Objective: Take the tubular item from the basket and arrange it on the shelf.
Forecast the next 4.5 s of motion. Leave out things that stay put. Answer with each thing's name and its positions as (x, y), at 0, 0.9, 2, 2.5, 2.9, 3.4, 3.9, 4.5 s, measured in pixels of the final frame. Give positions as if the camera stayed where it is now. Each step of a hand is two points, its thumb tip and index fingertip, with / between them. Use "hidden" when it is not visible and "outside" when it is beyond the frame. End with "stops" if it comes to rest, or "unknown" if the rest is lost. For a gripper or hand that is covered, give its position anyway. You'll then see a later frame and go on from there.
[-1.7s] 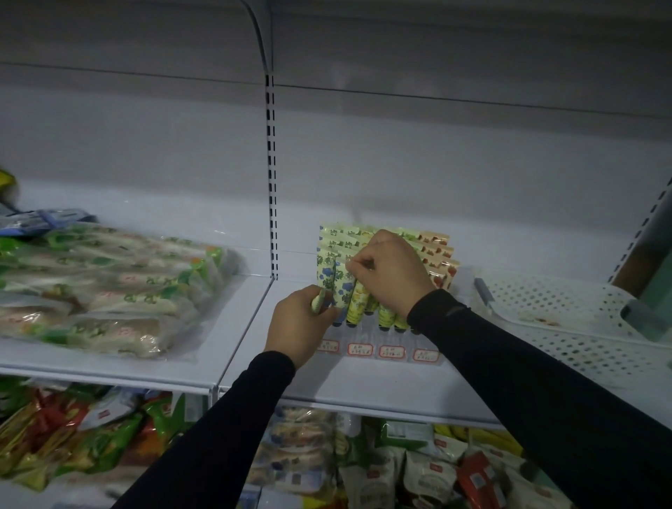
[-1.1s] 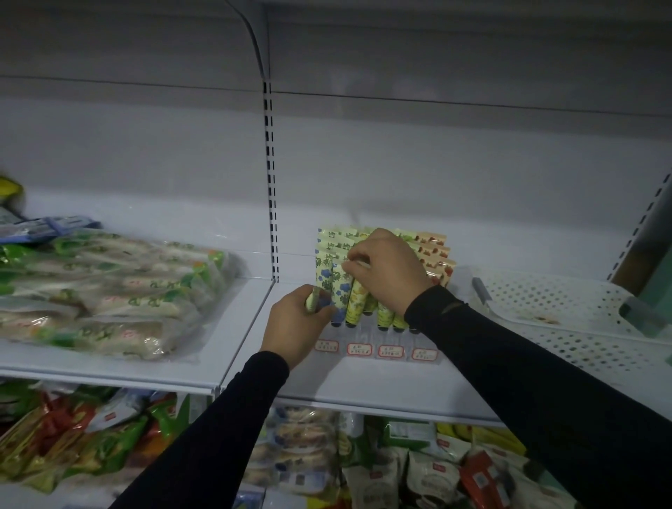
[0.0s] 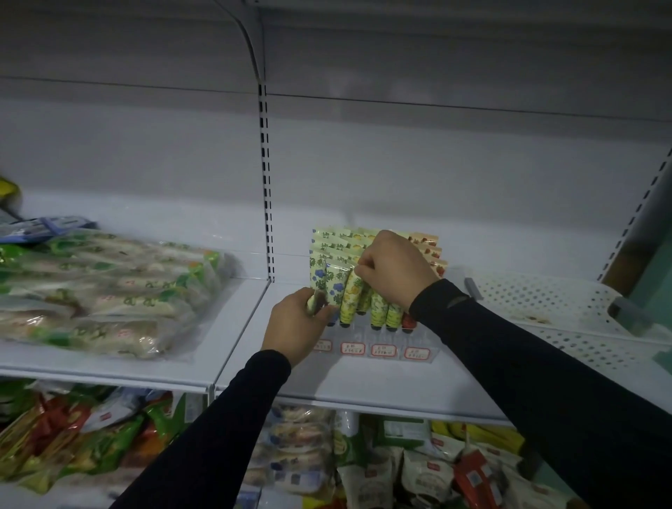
yellow-green hand cream tube: (314, 303) (326, 310) (390, 277) (378, 287) (369, 293) (365, 299) stops
left hand: (330, 306)/(326, 307) (342, 299)/(351, 292) (336, 268)/(340, 255) (358, 271)/(360, 265) (348, 267)/(351, 267) (347, 269)/(349, 268) (344, 268)/(348, 267) (347, 264)/(349, 264)
right hand: (358, 262)/(375, 279) (339, 266)/(337, 267) (395, 230)/(394, 243) (389, 250)/(389, 269) (380, 261)/(381, 276) (374, 276)/(379, 293) (368, 263)/(375, 276) (367, 267)/(372, 276)

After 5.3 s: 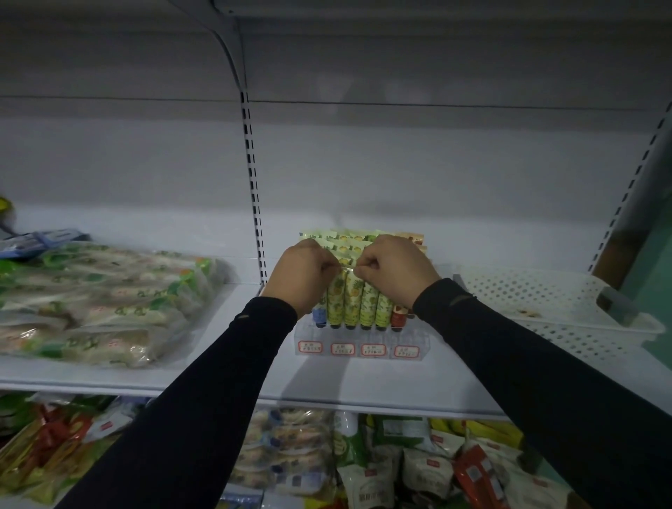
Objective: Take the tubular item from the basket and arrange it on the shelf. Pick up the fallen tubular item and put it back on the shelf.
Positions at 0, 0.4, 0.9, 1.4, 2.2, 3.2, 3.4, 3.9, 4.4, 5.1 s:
light green hand cream tube: hidden hidden hidden hidden hidden outside outside outside outside (353, 455)
left hand: (332, 262)/(336, 264) (332, 263)/(336, 264) (311, 260)/(316, 254) (306, 263)/(315, 264) (305, 263)/(316, 254) outside/(313, 508) outside outside outside (345, 466)/(341, 454)
right hand: (356, 264)/(362, 274) (358, 263)/(362, 274) (349, 259)/(349, 255) (344, 262)/(344, 271) (344, 260)/(346, 269) outside outside outside outside (370, 410)/(361, 413)

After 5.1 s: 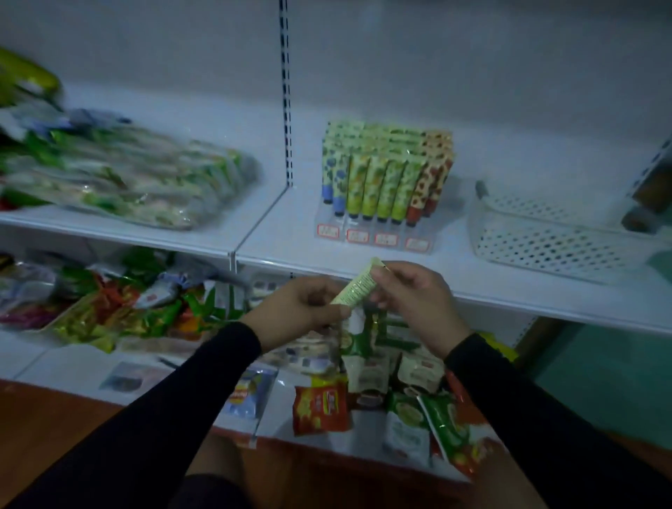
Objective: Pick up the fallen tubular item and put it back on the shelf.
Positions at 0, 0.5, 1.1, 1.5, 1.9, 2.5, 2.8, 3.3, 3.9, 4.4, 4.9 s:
light green hand cream tube: (357, 288) (360, 198) (393, 197) (427, 177) (413, 186) (411, 187) (408, 193) (405, 194) stops
left hand: (349, 311)/(347, 305) (369, 226)/(356, 223) (403, 224)/(385, 227) (359, 194)/(351, 172) (373, 189)/(366, 157) (373, 189)/(365, 155) (386, 156)/(374, 129) (375, 152)/(363, 128) (347, 231)/(316, 205) (343, 228)/(321, 216) (345, 227)/(322, 216)
right hand: (376, 270)/(368, 270) (385, 174)/(379, 166) (407, 183)/(400, 183) (439, 151)/(438, 150) (425, 164)/(423, 169) (418, 166)/(418, 174) (413, 173)/(413, 180) (411, 173)/(410, 180) (413, 173)/(412, 180) (415, 171)/(415, 182) (409, 171)/(411, 182)

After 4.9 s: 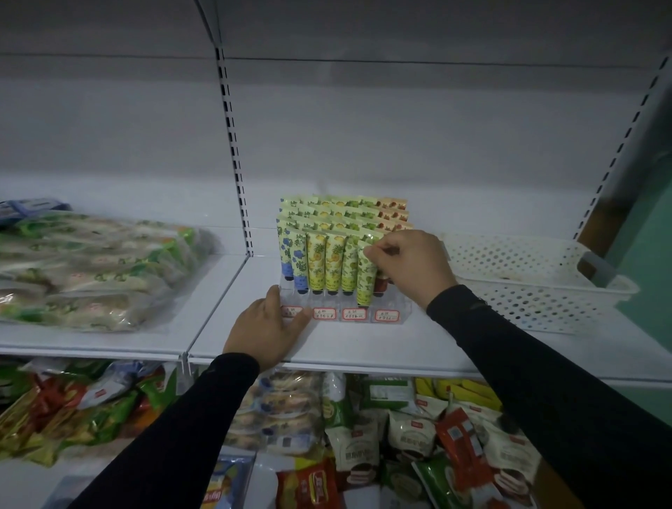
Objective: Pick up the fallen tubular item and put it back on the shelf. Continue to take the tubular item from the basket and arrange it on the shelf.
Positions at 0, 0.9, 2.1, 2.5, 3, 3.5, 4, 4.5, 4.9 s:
cream tube with red fruit print: hidden hidden hidden hidden (545, 270) (545, 270) (543, 277) (545, 271) (557, 252)
left hand: (309, 305)/(284, 292) (310, 304)/(284, 289) (309, 262)/(285, 237) (522, 234)/(498, 214) (510, 292)/(500, 278) (515, 299)/(506, 291) (519, 294)/(491, 290) (515, 301)/(492, 291) (515, 296)/(508, 284)
right hand: (368, 245)/(371, 254) (368, 244)/(373, 252) (444, 227)/(442, 226) (530, 247)/(530, 248) (525, 287)/(502, 269) (525, 282)/(512, 275) (521, 289)/(509, 273) (518, 288)/(523, 281) (535, 269)/(535, 251)

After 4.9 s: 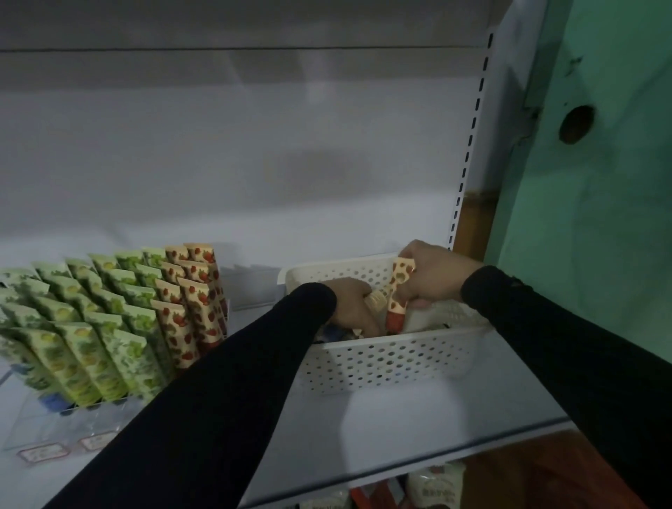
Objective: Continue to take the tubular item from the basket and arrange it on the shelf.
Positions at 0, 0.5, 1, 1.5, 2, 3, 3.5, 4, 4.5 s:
cream tube with red fruit print: (399, 294) (403, 270) (380, 217) (192, 327) (176, 360) (179, 357) (184, 356) (157, 376) (143, 360)
cream tube with red fruit print: (374, 304) (366, 256) (291, 151) outside outside (11, 396) (8, 394) outside outside
blueberry print hand cream tube: hidden (358, 319) (340, 255) (40, 385) (19, 481) (68, 495) (70, 491) (66, 473) (62, 442)
blueberry print hand cream tube: (335, 332) (335, 321) (301, 260) hidden hidden hidden hidden (20, 479) outside
left hand: (382, 339)/(376, 321) (371, 295)/(368, 255) (322, 197)/(311, 154) (6, 289)/outside (6, 411)/outside (56, 427)/(40, 372) (60, 425)/(41, 378) (34, 399)/outside outside
right hand: (399, 300)/(398, 276) (398, 256)/(399, 250) (380, 194)/(383, 184) (232, 260)/(227, 269) (199, 315)/(221, 330) (194, 306)/(224, 335) (194, 312)/(228, 339) (152, 329)/(194, 354) (29, 491)/(76, 375)

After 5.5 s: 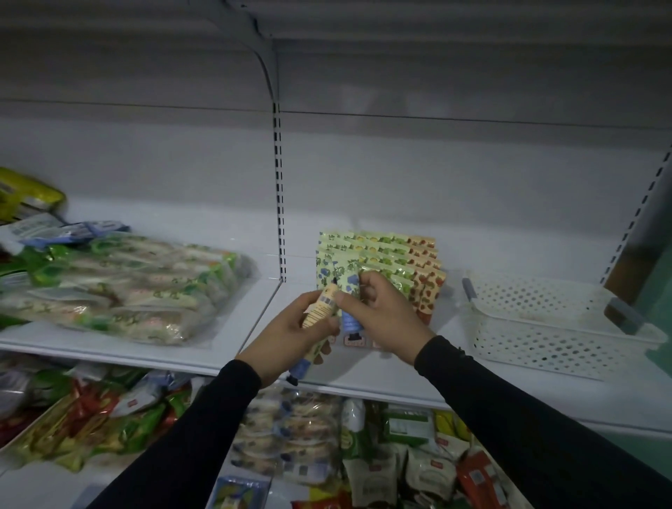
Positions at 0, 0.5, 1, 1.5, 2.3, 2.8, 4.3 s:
cream tube with red fruit print: (320, 309) (330, 316) (338, 317) (345, 305) (437, 295) (435, 300) (417, 306)
blueberry print hand cream tube: (350, 304) (357, 305) (354, 311) (301, 295) (335, 284) (341, 287) (353, 291)
blueberry print hand cream tube: (302, 364) (305, 370) (307, 367) (294, 354) (331, 344) (330, 349) hidden
left hand: (337, 316)/(340, 296) (347, 321)/(350, 312) (355, 324)/(352, 297) (320, 308)/(327, 295) (358, 293)/(357, 283) (357, 302)/(357, 292) (365, 307)/(367, 294)
right hand: (331, 291)/(342, 284) (336, 294)/(346, 292) (340, 298)/(358, 312) (362, 291)/(356, 282) (432, 305)/(440, 274) (435, 298)/(445, 304) (417, 303)/(429, 307)

